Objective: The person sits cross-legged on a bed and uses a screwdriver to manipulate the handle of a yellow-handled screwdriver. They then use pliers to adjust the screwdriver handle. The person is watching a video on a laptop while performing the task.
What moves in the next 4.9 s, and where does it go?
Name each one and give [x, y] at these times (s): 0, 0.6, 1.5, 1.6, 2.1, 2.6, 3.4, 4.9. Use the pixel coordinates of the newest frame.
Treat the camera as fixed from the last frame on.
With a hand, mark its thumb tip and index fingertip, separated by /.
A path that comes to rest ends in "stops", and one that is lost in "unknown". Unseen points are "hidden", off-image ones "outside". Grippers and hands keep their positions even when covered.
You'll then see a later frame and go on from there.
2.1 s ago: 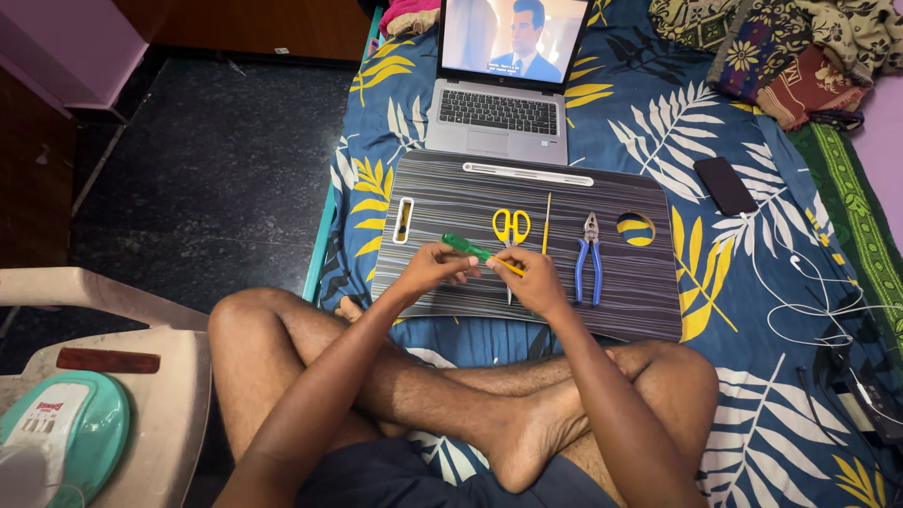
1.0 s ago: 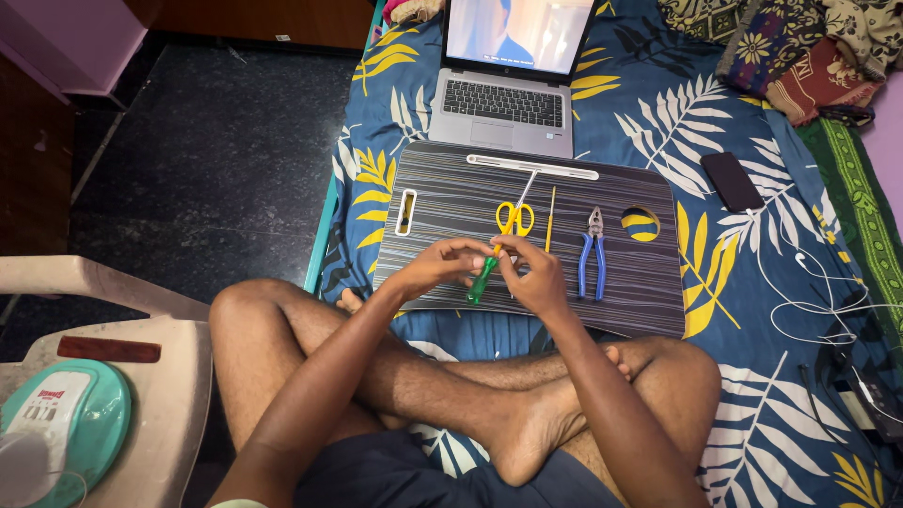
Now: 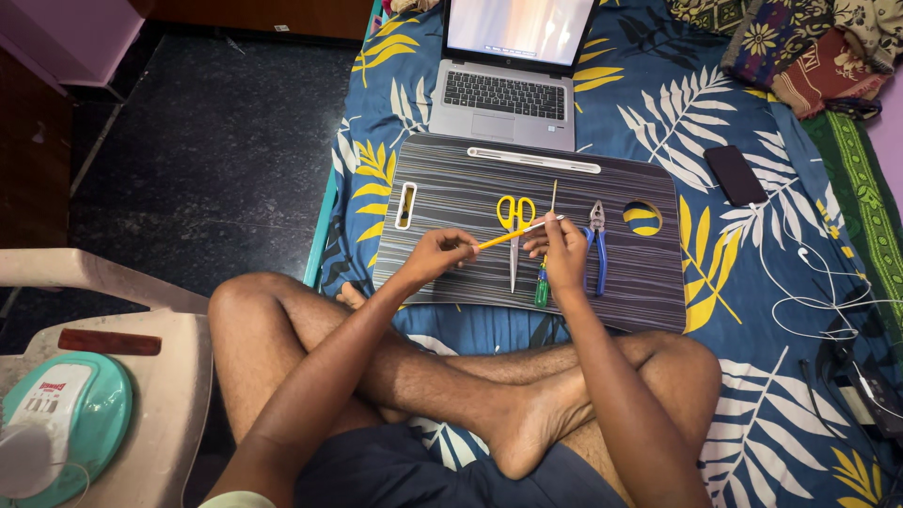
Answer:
screwdriver with green handle and yellow shaft: [498, 240] [494, 244] [490, 253] [490, 254] [483, 243] [477, 233] [485, 256] [499, 268]
left hand: [474, 251]/[478, 248] [472, 254]/[476, 257] [468, 262]/[472, 253] [467, 262]/[471, 253] [463, 249]/[460, 237] [456, 239]/[450, 226] [469, 260]/[467, 244] [477, 272]/[473, 258]
right hand: [552, 215]/[535, 225] [543, 219]/[531, 223] [488, 261]/[482, 251] [486, 265]/[479, 257] [499, 250]/[493, 250] [540, 223]/[529, 226] [477, 260]/[480, 253] [486, 269]/[488, 263]

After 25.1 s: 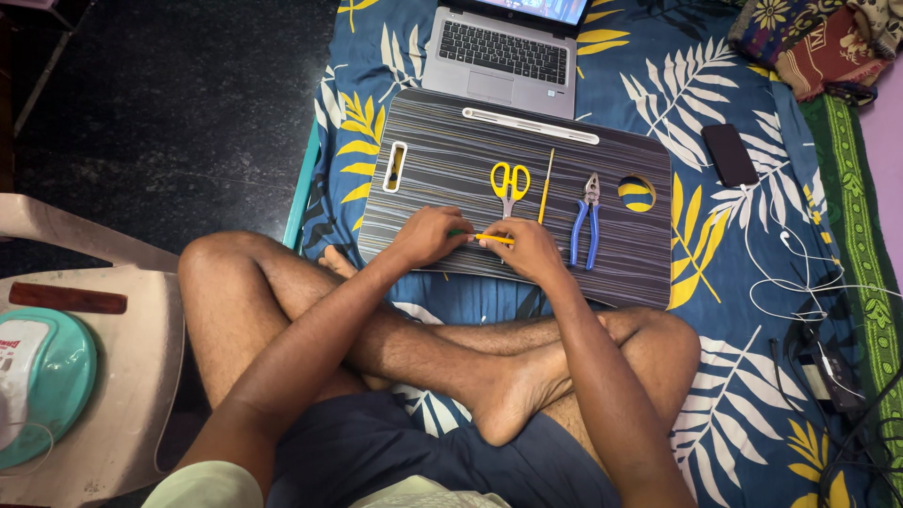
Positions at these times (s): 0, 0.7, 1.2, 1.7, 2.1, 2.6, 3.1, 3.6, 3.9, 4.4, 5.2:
left hand: [469, 240]/[469, 233] [469, 240]/[470, 233] [471, 232]/[471, 224] [468, 236]/[467, 227] [470, 235]/[469, 229] [471, 239]/[471, 229] [470, 239]/[463, 224] [471, 237]/[460, 225] [470, 236]/[463, 223] [470, 236]/[470, 220] [468, 231]/[470, 214]

